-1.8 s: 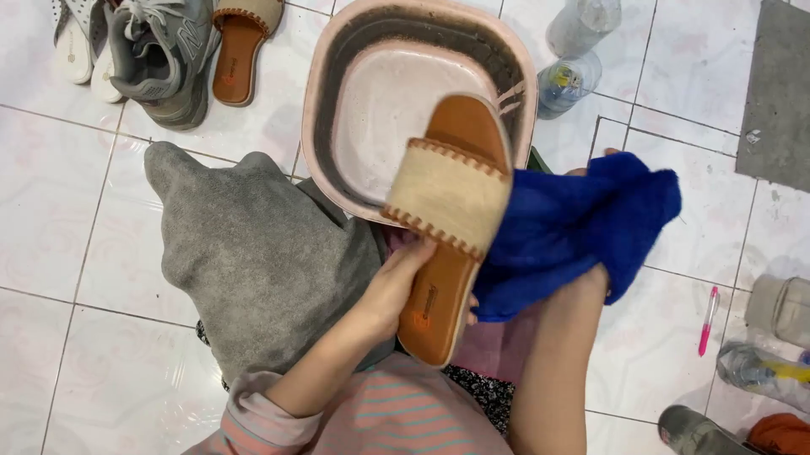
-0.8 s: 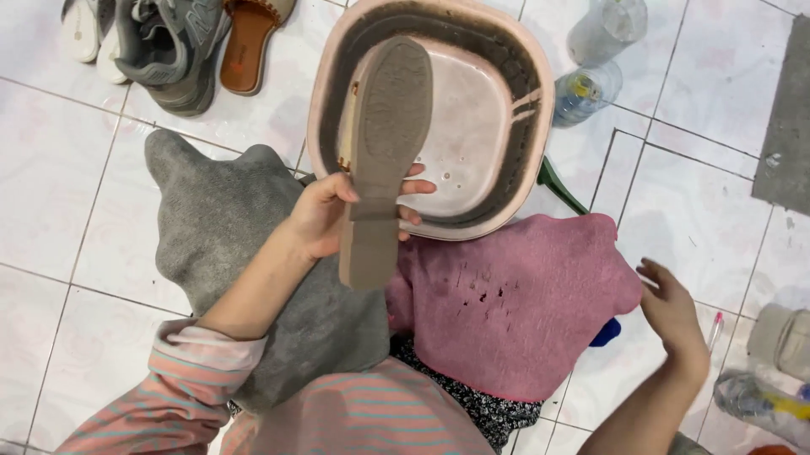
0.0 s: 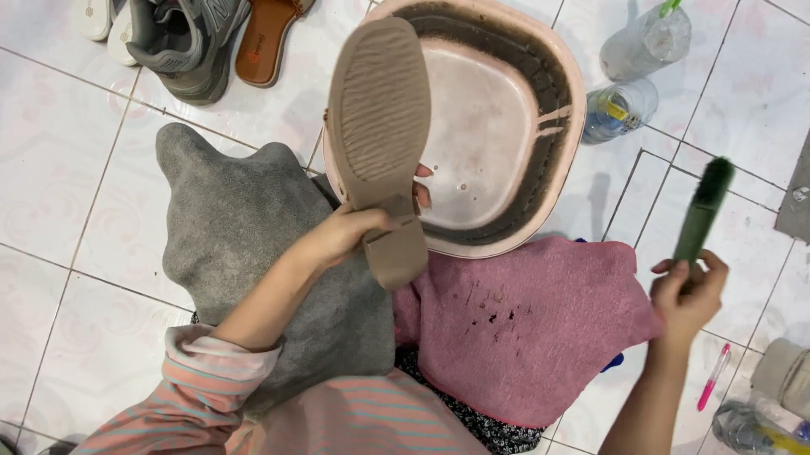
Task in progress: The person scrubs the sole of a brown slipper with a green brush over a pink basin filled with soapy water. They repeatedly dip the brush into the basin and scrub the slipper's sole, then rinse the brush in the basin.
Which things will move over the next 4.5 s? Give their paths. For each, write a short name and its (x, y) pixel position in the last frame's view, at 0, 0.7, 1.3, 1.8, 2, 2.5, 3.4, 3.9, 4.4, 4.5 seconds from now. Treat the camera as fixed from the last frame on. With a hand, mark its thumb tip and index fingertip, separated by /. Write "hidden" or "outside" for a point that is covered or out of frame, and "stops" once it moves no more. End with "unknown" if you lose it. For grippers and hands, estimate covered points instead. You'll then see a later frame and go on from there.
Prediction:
brown slipper with beige strap: (382, 149) (341, 188) (338, 208) (347, 226) (360, 232) (366, 267) (394, 271) stops
green scrub brush: (700, 221) (448, 218) (427, 319) (454, 261) (483, 239) (485, 197) (503, 192) (430, 250) (430, 256) (432, 263)
left hand: (388, 228)/(428, 179) (368, 208)/(380, 188) (375, 224)/(400, 227) (417, 236)/(403, 229) (410, 235)/(408, 231) (369, 256)/(407, 259) (358, 264)/(418, 279) (353, 266)/(401, 278) stops
right hand: (677, 262)/(686, 254) (479, 217)/(475, 195) (525, 263)/(525, 235) (490, 266)/(500, 246) (468, 236)/(465, 261) (478, 211)/(488, 223) (579, 199)/(574, 180) (462, 267)/(453, 232) (466, 274)/(453, 260) (465, 281)/(454, 271)

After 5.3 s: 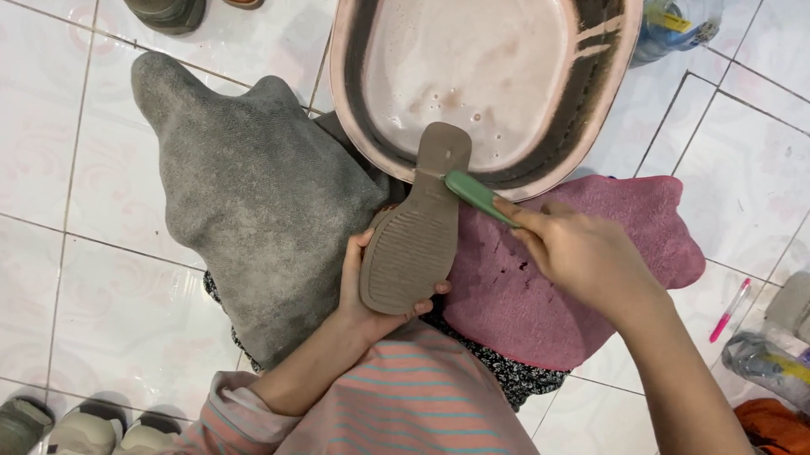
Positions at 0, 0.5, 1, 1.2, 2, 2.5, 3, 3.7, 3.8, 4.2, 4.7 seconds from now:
green scrub brush: (509, 215) (506, 215) (574, 197) (549, 179) (517, 174) (515, 181) (494, 183) (500, 184) (492, 167) (465, 189) (491, 168)
right hand: (508, 230)/(489, 215) (511, 233)/(492, 213) (568, 223)/(551, 179) (547, 191)/(544, 159) (517, 162)/(530, 166) (512, 189)/(509, 156) (494, 191)/(487, 162) (497, 189)/(492, 168) (493, 178)/(490, 160) (468, 195)/(474, 165) (477, 182)/(480, 154)

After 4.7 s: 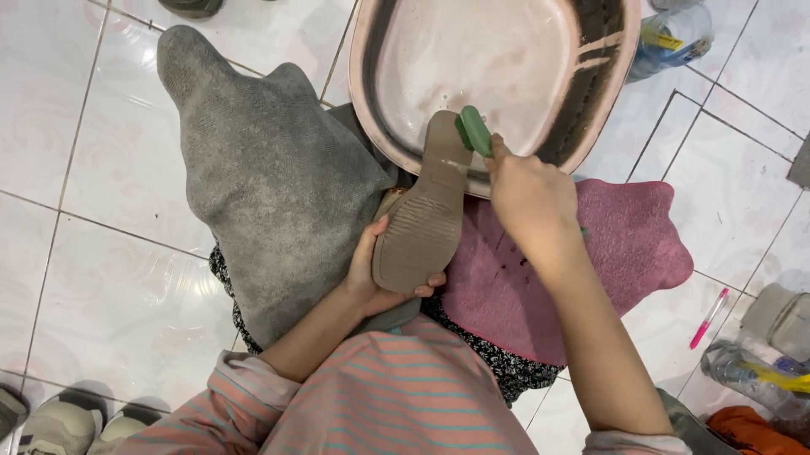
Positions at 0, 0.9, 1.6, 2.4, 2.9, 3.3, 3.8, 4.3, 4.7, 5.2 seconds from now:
green scrub brush: (500, 162) (482, 181) (497, 186) (481, 198) (512, 170) (502, 161) (469, 179) (511, 184) (481, 212) (486, 162)
right hand: (487, 174)/(489, 148) (472, 187)/(480, 156) (485, 192)/(489, 160) (472, 197)/(471, 161) (488, 181)/(489, 161) (486, 174)/(489, 149) (476, 184)/(476, 151) (496, 187)/(496, 155) (475, 202)/(477, 167) (469, 171)/(476, 146)

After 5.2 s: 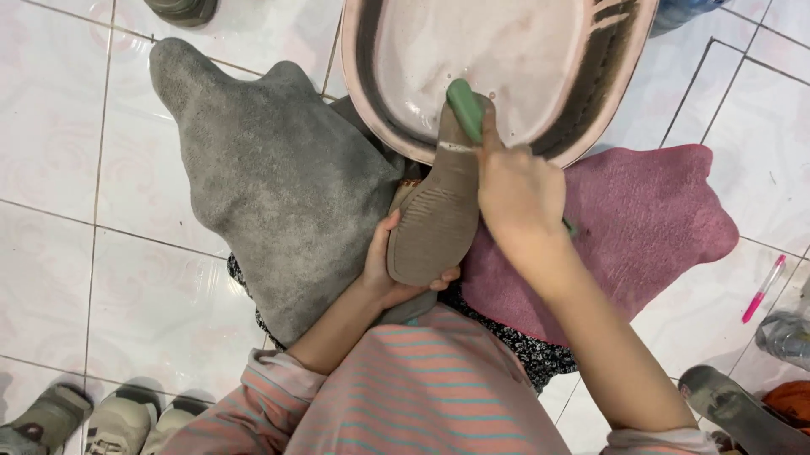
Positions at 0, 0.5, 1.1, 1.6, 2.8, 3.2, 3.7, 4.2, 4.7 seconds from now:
green scrub brush: (496, 147) (509, 157) (496, 161) (496, 157) (500, 169) (531, 150) (497, 189) (558, 196) (561, 194)
right hand: (478, 158)/(484, 130) (499, 163)/(505, 131) (480, 162)/(484, 129) (490, 154)/(496, 119) (495, 172)/(493, 136) (510, 175)/(512, 140) (488, 198)/(484, 167) (533, 204)/(524, 177) (534, 198)/(524, 174)

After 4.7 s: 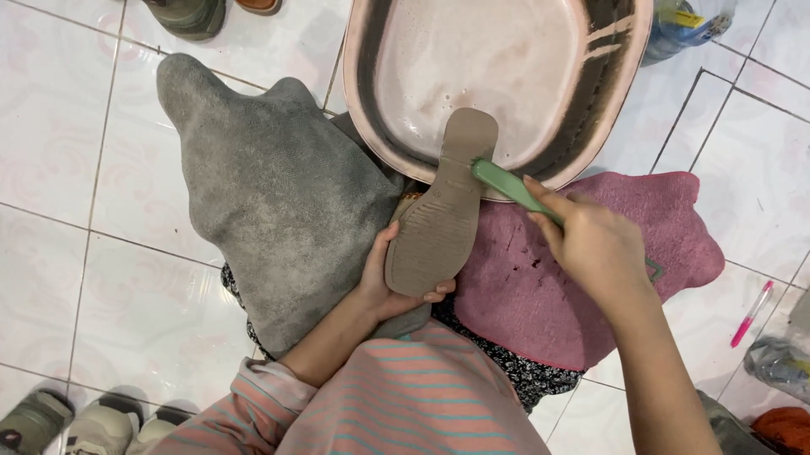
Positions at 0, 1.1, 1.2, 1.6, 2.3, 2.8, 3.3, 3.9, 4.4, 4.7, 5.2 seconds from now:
green scrub brush: (557, 214) (562, 197) (551, 208) (568, 198) (517, 190) (515, 188) (513, 185) (525, 191) (544, 195) (514, 199) (498, 196)
right hand: (530, 217)/(520, 192) (531, 200)/(523, 174) (523, 204)/(516, 178) (527, 197)/(521, 173) (496, 193)/(492, 175) (492, 192)/(486, 178) (493, 187)/(484, 167) (497, 191)/(489, 168) (511, 194)/(504, 175) (497, 198)/(490, 179) (480, 189)/(475, 172)

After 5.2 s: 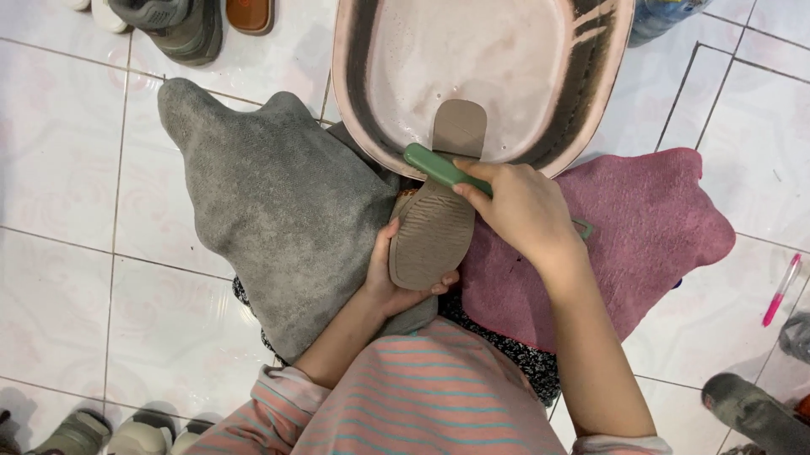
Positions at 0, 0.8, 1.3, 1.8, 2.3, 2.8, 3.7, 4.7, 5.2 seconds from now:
green scrub brush: (490, 190) (527, 175) (512, 159) (542, 181) (485, 204) (482, 207) (465, 191) (481, 147) (455, 162)
right hand: (471, 184)/(465, 168) (497, 160)/(492, 147) (496, 157)/(495, 140) (532, 201)/(541, 159) (480, 212)/(485, 179) (477, 214)/(484, 180) (464, 212)/(469, 168) (463, 189)/(460, 144) (454, 179)/(458, 140)

